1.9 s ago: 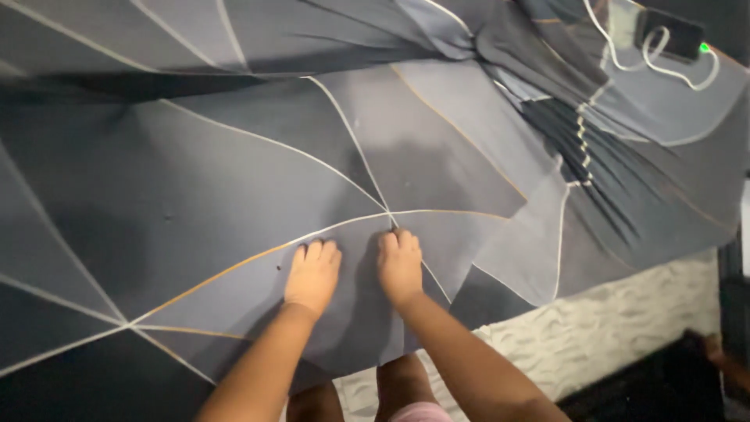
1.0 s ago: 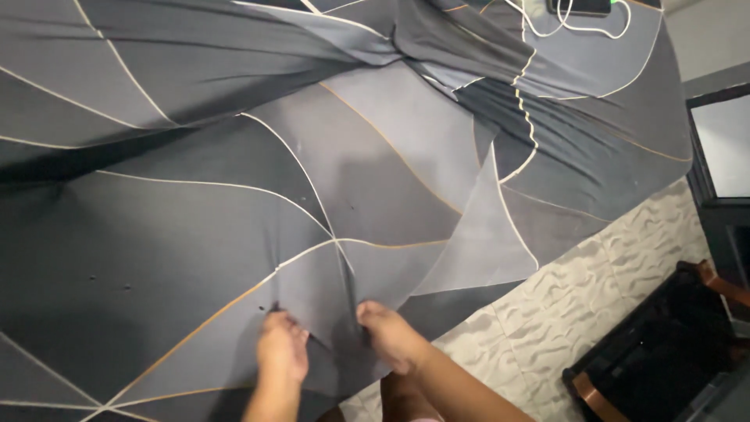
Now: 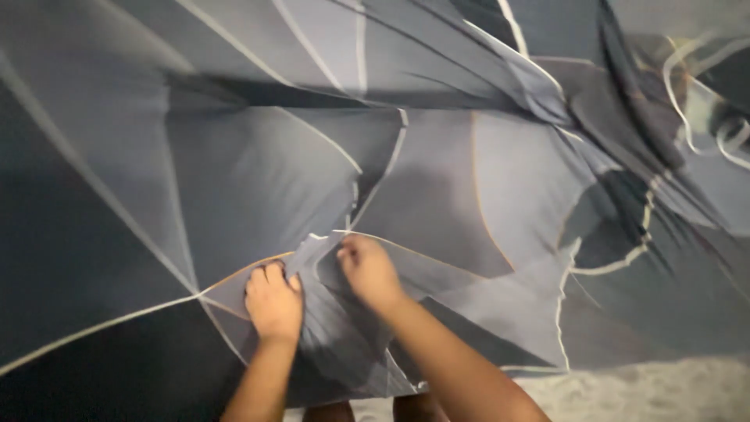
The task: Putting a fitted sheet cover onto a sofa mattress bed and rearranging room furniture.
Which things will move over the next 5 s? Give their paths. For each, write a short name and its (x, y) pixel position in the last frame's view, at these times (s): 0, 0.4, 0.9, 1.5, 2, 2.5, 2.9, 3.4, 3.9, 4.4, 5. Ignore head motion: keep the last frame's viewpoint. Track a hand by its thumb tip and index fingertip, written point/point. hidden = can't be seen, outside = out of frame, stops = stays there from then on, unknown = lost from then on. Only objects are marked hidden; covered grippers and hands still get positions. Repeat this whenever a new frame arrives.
grey geometric-patterned fitted sofa cover: (357, 217) (337, 213) (349, 208) (333, 202) (335, 206) (318, 208) (322, 200) (341, 192) (340, 204) (325, 191) (323, 197)
left hand: (296, 274)/(276, 265) (289, 270)/(251, 274) (269, 263)/(279, 273) (269, 236)/(247, 237) (276, 240)/(250, 244) (235, 169)/(219, 153) (291, 147)/(249, 117) (291, 120)/(250, 119) (267, 110)/(242, 110) (283, 136)/(247, 107) (266, 116)/(265, 111)
right hand: (339, 251)/(344, 245) (307, 235)/(340, 218) (316, 201)/(321, 210) (251, 197)/(252, 189) (239, 184)/(239, 142) (246, 170)/(248, 155) (309, 139)/(325, 103) (300, 129)/(323, 116) (297, 159)/(291, 134) (282, 126)/(278, 101) (300, 124)/(303, 108)

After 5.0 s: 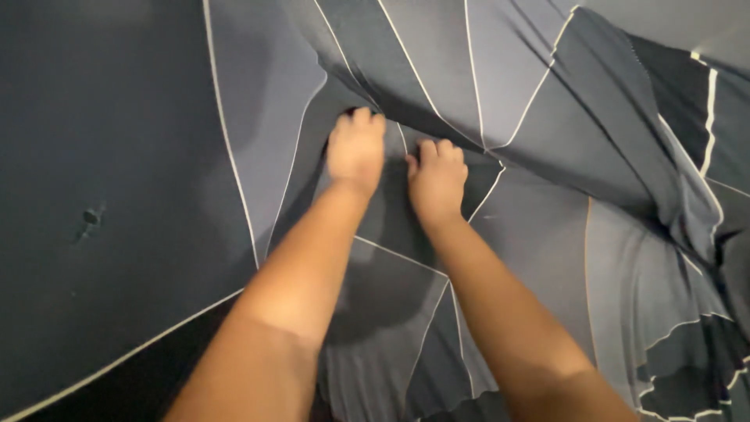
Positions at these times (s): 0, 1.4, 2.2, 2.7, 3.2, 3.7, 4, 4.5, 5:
grey geometric-patterned fitted sofa cover: (398, 234) (403, 238) (401, 227) (402, 228) (393, 239) (379, 250) (369, 259) (374, 260) (355, 290)
left hand: (372, 129)/(372, 123) (362, 133)/(355, 117) (361, 123)/(357, 126) (349, 130)/(357, 125) (354, 162)/(349, 144) (337, 382)/(308, 348) outside (308, 402)/(302, 406) outside
right hand: (408, 154)/(418, 140) (373, 144)/(378, 116) (372, 143)/(375, 123) (388, 146)/(371, 111) (353, 147)/(353, 112) (377, 152)/(363, 114) (378, 309)/(372, 277) (343, 374)/(366, 355) (280, 376)/(283, 382)

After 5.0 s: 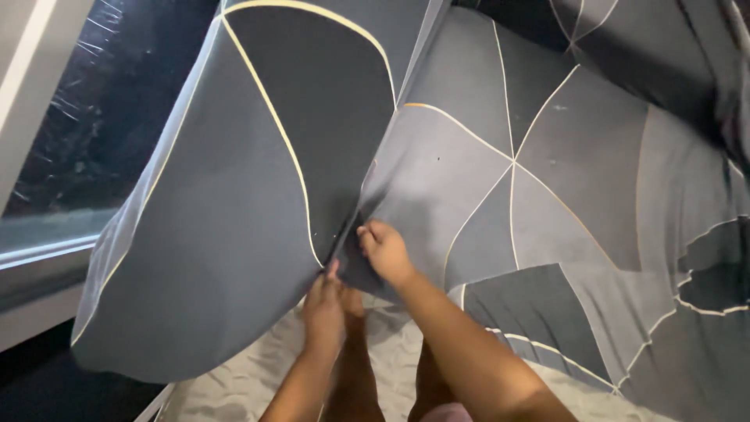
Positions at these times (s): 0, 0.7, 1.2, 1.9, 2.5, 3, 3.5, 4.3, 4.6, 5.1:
grey geometric-patterned fitted sofa cover: (434, 158) (432, 171) (429, 169) (429, 168) (428, 168) (422, 172) (415, 174) (423, 169) (446, 167) (468, 144)
left hand: (325, 273)/(336, 271) (356, 268)/(339, 252) (358, 295)/(335, 270) (338, 285)/(331, 262) (350, 263)/(347, 273) (331, 276)/(330, 274) (331, 241)/(342, 253) (371, 191)/(360, 176) (370, 207)/(352, 180) (360, 316)/(371, 274)
right hand: (362, 231)/(362, 238) (349, 238)/(349, 209) (339, 240)/(336, 218) (337, 280)/(333, 255) (371, 219)/(375, 213) (340, 258)/(340, 232) (344, 243)/(343, 229) (361, 184)/(363, 161) (411, 257)/(398, 222) (415, 352)/(433, 320)

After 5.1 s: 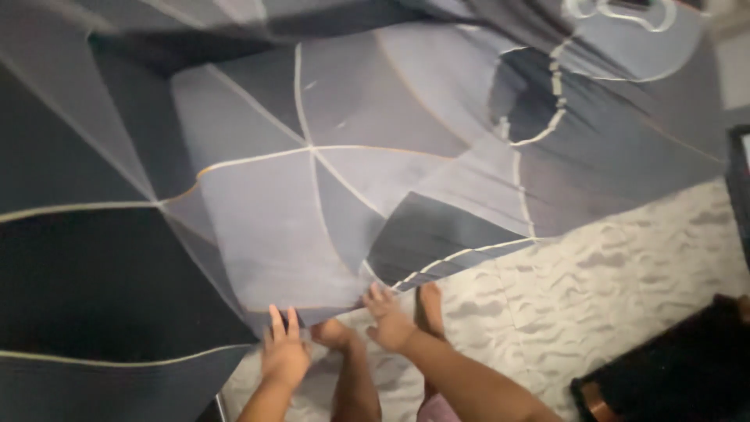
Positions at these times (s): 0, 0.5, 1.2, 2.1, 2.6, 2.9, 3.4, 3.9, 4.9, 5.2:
grey geometric-patterned fitted sofa cover: (313, 152) (313, 152) (313, 152) (513, 74) (539, 79) (580, 73) (626, 57) outside (516, 64) (476, 79)
left hand: (308, 342)/(291, 306) (418, 289)/(407, 256) (588, 261)/(574, 226) (655, 151)/(646, 139) (673, 146)/(664, 137) (681, 152)/(675, 142) (717, 168)/(714, 155) outside (496, 41)/(484, 12) (475, 50)/(455, 28)
right hand: (372, 332)/(368, 297) (507, 296)/(513, 273) (689, 268)/(671, 251) (654, 183)/(642, 174) (655, 166)/(649, 166) (662, 174)/(660, 170) (720, 159)/(720, 159) outside (582, 45)/(584, 42) (502, 43)/(502, 23)

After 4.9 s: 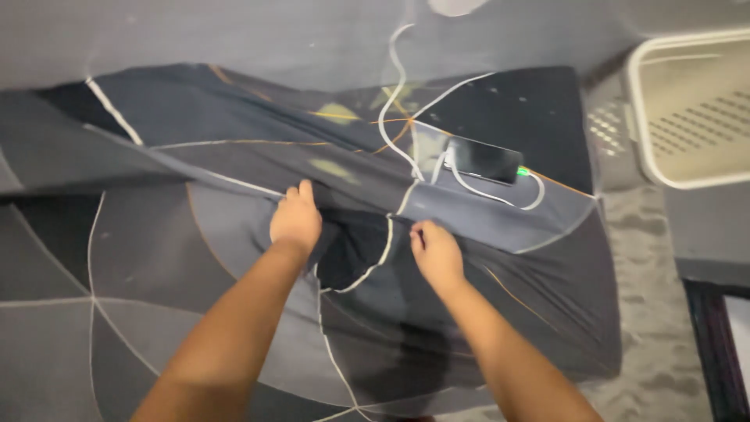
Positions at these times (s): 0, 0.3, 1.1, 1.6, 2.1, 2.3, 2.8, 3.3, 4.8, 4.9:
grey geometric-patterned fitted sofa cover: (328, 246) (295, 251) (282, 240) (294, 231) (295, 229) (303, 231) (279, 226) (276, 220) stops
left hand: (317, 213)/(305, 182) (299, 215)/(282, 189) (299, 188)/(278, 155) (296, 166)/(280, 146) (273, 166)/(268, 151) (256, 176)/(241, 140) (241, 145)/(210, 72) (240, 142)/(212, 70) (246, 131)/(228, 72) (246, 129)/(229, 72)
right hand: (411, 235)/(416, 229) (330, 212)/(334, 190) (295, 131)/(303, 134) (294, 161)/(285, 143) (279, 164)/(272, 156) (269, 166)/(270, 159) (267, 163)/(272, 158) (262, 153)/(260, 139) (274, 129)/(270, 124) (276, 123)/(274, 118)

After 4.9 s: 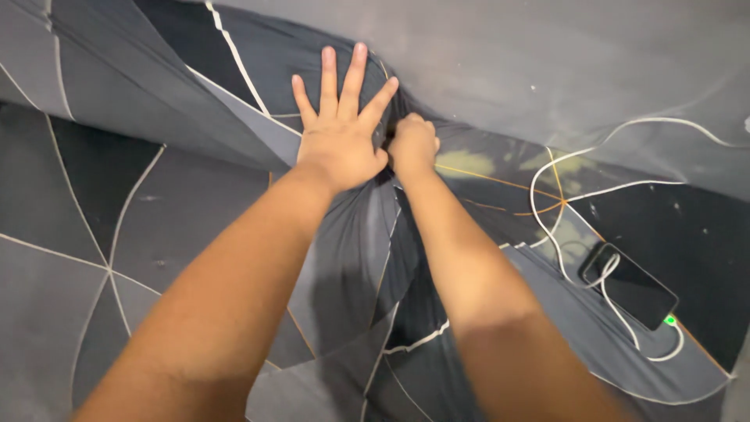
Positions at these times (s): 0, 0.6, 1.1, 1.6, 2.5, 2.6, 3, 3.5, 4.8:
grey geometric-patterned fitted sofa cover: (357, 252) (382, 270) (373, 242) (375, 241) (375, 240) (374, 239) (377, 239) (373, 289) (373, 289)
left hand: (381, 160)/(394, 85) (399, 182)/(396, 150) (409, 236)/(347, 199) (416, 250)/(338, 206) (411, 251)/(336, 211) (411, 251)/(336, 211) (410, 252)/(337, 213) (405, 250)/(323, 207) outside
right hand: (393, 142)/(394, 135) (400, 162)/(396, 152) (398, 171)/(392, 146) (378, 161)/(381, 120) (402, 148)/(412, 118) (403, 147)/(420, 115) (397, 137)/(400, 130) (459, 271)/(480, 245) outside

